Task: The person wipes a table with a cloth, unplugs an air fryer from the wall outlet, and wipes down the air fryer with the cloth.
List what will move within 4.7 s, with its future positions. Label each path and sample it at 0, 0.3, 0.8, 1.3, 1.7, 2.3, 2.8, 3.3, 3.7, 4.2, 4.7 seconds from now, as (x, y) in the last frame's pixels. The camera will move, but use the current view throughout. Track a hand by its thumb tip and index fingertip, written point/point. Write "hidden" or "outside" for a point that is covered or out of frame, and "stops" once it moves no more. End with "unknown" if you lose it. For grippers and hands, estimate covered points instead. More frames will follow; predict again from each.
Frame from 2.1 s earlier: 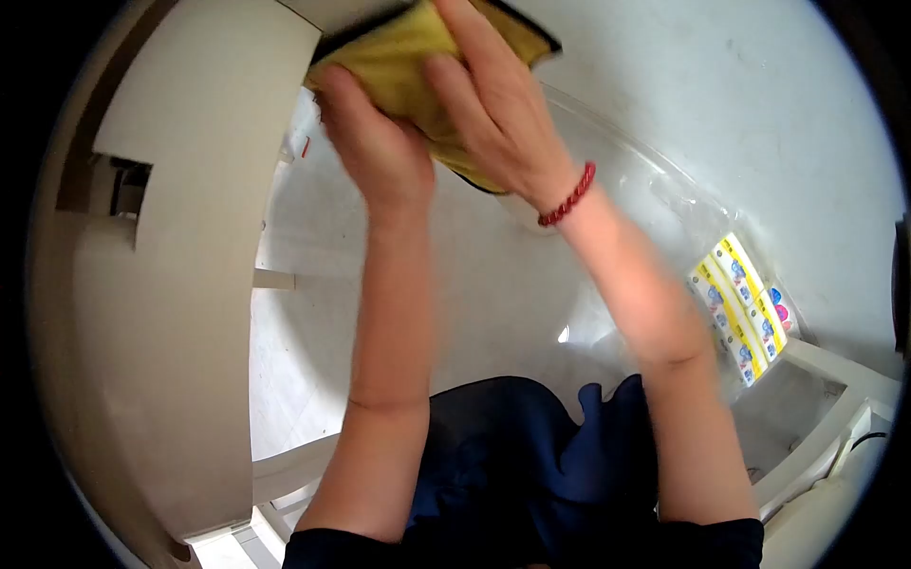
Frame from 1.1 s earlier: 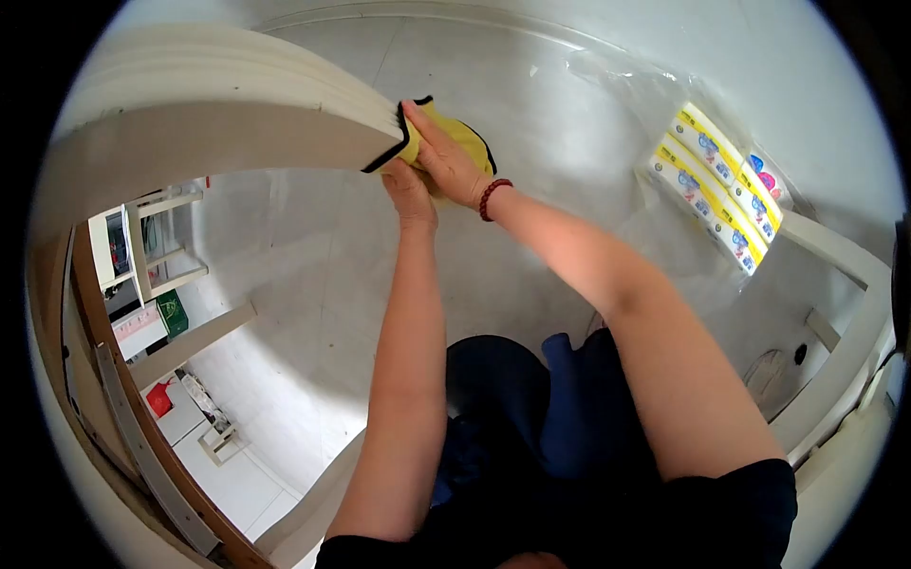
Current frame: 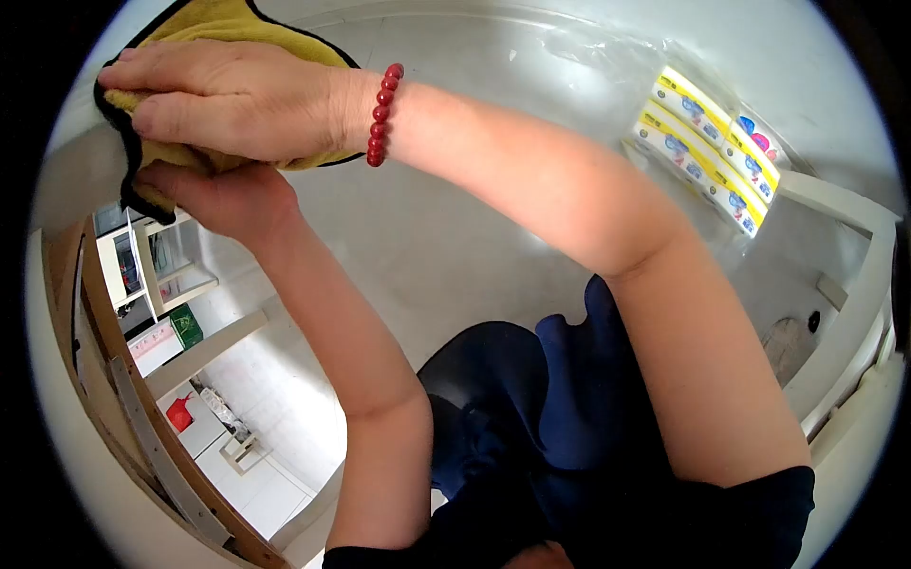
yellow and gray cleaning cloth: (214, 100) (292, 110) (432, 155) (136, 177) (171, 139) (173, 159) hidden hidden hidden hidden hidden
left hand: (136, 186)/(141, 116) (227, 144)/(234, 105) (406, 151)/(404, 144) (87, 211)/(115, 145) (89, 194)/(129, 122) (138, 231)/(166, 180) unknown
right hand: (137, 129)/(112, 84) (275, 105)/(256, 47) (430, 120)/(434, 115) unknown

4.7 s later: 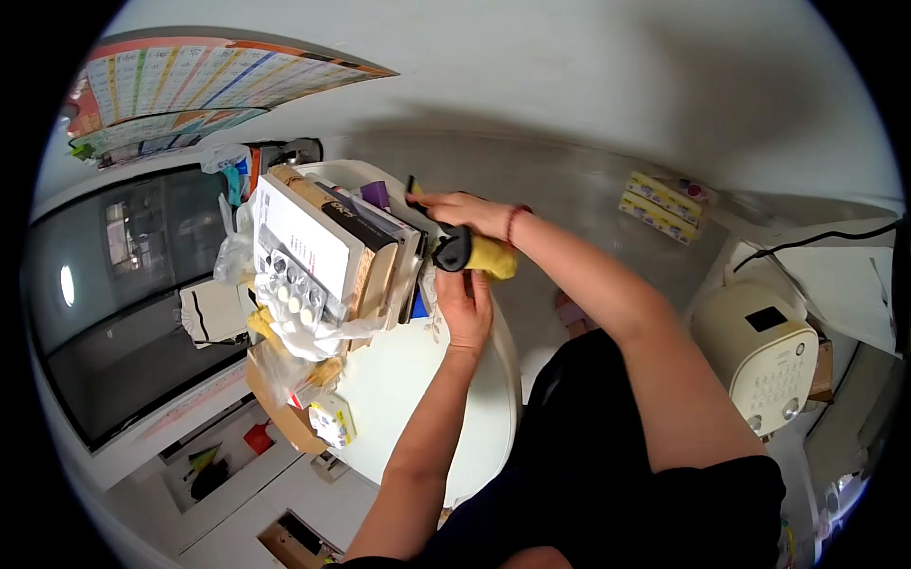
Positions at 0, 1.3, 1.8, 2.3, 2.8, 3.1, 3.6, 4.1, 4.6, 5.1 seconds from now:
yellow and gray cleaning cloth: (467, 245) (466, 237) (454, 230) (452, 217) (396, 173) (369, 142) (425, 162) (407, 163) (459, 183) (525, 255)
left hand: (477, 266)/(470, 255) (479, 269)/(472, 257) (478, 269)/(471, 254) (469, 256)/(459, 243) (468, 254)/(448, 233) (469, 254)/(452, 234) (472, 253)/(454, 233) (484, 244)/(441, 215) (470, 242)/(428, 210) (456, 255)/(428, 216)
right hand: (430, 215)/(411, 206) (405, 199)/(401, 191) (380, 177)/(383, 175) (375, 190)/(376, 185) (358, 174)/(346, 168) (356, 155)/(347, 153) (389, 172)/(382, 172) (387, 171)/(380, 175) (415, 192)/(404, 193) (487, 288)/(479, 282)

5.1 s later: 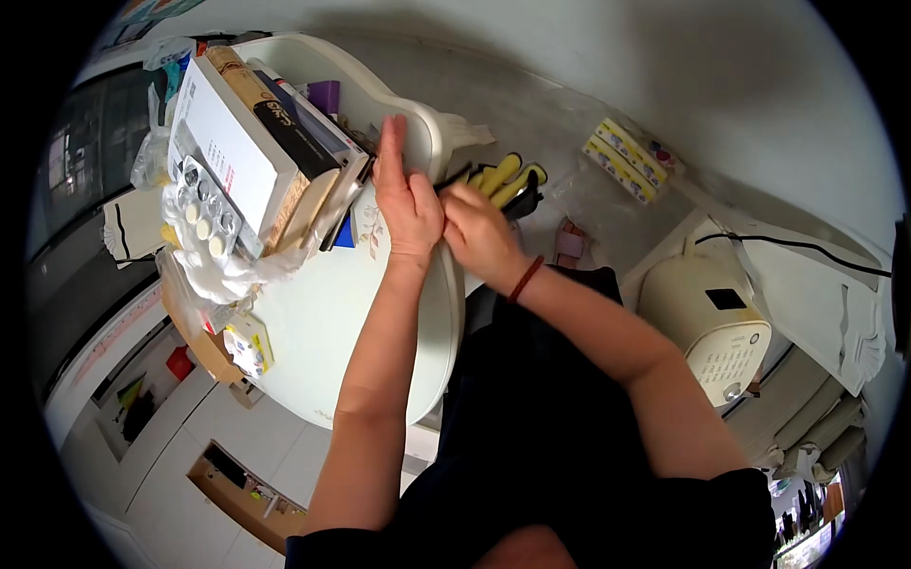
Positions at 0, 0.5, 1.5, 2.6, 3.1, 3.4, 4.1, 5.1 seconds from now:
yellow and gray cleaning cloth: (498, 185) (498, 261) (467, 273) (474, 311) (479, 351) (473, 361) (462, 393) (469, 383)
left hand: (414, 172)/(389, 118) (495, 305)/(517, 263) (433, 317)/(456, 301) (450, 321)/(472, 304) (459, 349)/(480, 335) (456, 363)/(474, 349) (450, 390)/(462, 383) (451, 391)/(465, 380)
right hand: (445, 217)/(436, 209) (516, 228)/(477, 219) (494, 174)/(475, 170) (476, 262)/(458, 257) (478, 322)/(461, 321) (480, 329)/(460, 324) (468, 384)/(454, 377) (464, 345)/(462, 329)

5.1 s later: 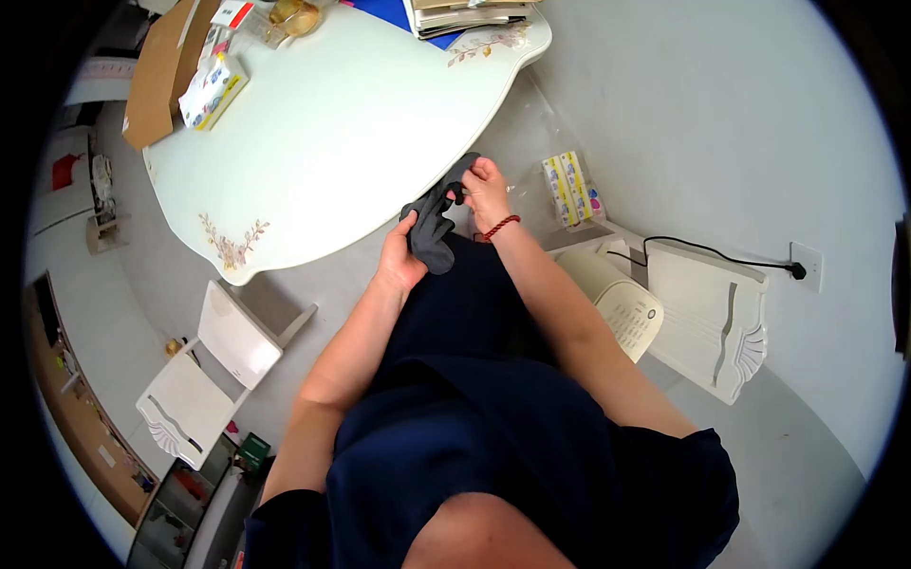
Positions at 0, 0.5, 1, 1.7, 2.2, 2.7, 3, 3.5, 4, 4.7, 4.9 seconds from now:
yellow and gray cleaning cloth: (434, 213) (459, 187) (488, 152) (454, 183) (405, 232) (394, 242) (374, 258) (372, 256) (320, 278) (332, 279) (299, 283)
left hand: (414, 210)/(433, 208) (427, 198)/(446, 198) (453, 167)/(471, 167) (426, 194)/(447, 191) (376, 239)/(395, 229) (359, 252)/(373, 241) (349, 257)/(362, 244) (343, 260)/(352, 247) (302, 280)/(308, 268) (312, 280)/(315, 271) (284, 293)/(283, 277)
right hand: (460, 170)/(462, 161) (488, 123)/(490, 125) (517, 71)/(518, 71) (497, 117)/(496, 119) (443, 178)/(441, 179) (430, 196)/(434, 198) (387, 228)/(393, 227) (396, 223)/(399, 226) (344, 252)/(348, 261) (340, 257)/(344, 262) (308, 266)/(312, 271)

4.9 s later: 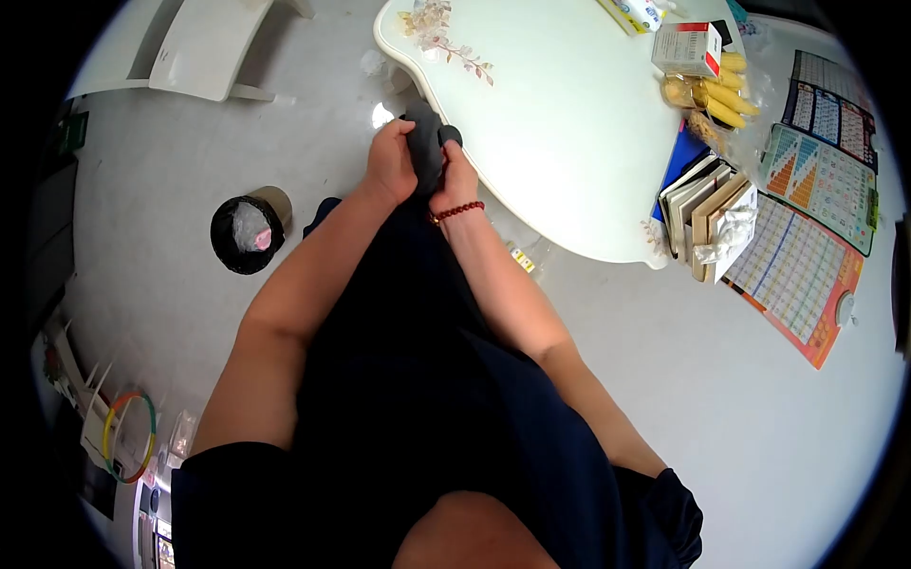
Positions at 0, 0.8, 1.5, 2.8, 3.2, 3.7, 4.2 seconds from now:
yellow and gray cleaning cloth: (426, 142) (451, 153) (432, 124) (424, 114) (404, 90) (366, 30) (374, 4)
left hand: (412, 129)/(434, 121) (446, 136)/(441, 138) (417, 80)/(418, 83) (381, 54)/(384, 60) (372, 20)/(369, 19) outside outside
right hand: (445, 144)/(446, 154) (468, 175)/(469, 187) (469, 180)/(471, 190) (464, 181)/(466, 189) (460, 135)/(462, 144) (408, 61)/(404, 66) (404, 31)/(395, 36)

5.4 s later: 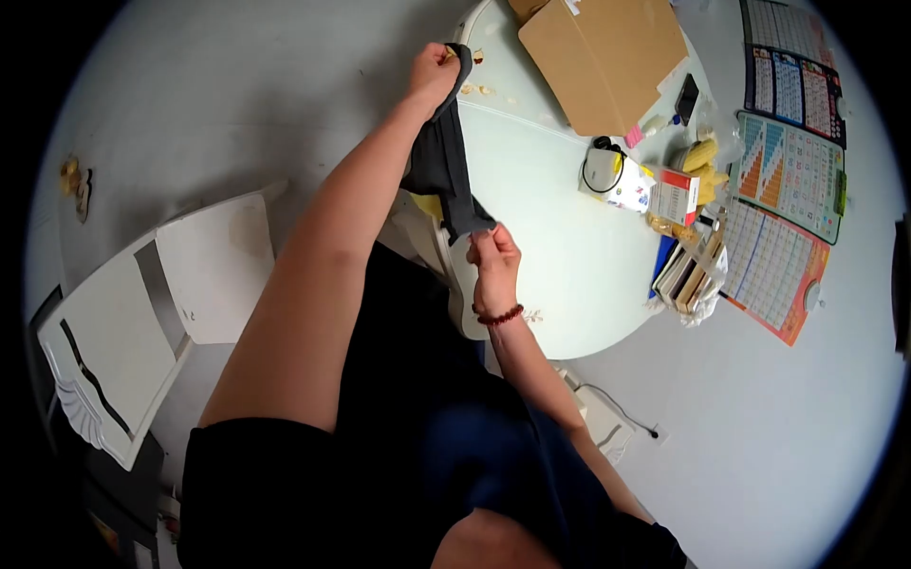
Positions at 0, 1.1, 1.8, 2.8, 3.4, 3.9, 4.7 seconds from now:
yellow and gray cleaning cloth: (444, 156) (426, 197) (432, 172) outside outside outside (489, 4)
left hand: (455, 63)/(453, 61) (440, 109)/(436, 112) (446, 83)/(447, 86) outside outside outside outside
right hand: (478, 230)/(475, 241) (468, 267)/(467, 279) (469, 238)/(467, 247) (528, 31)/(527, 31) (541, 29)/(535, 29) outside (473, 16)/(507, 17)

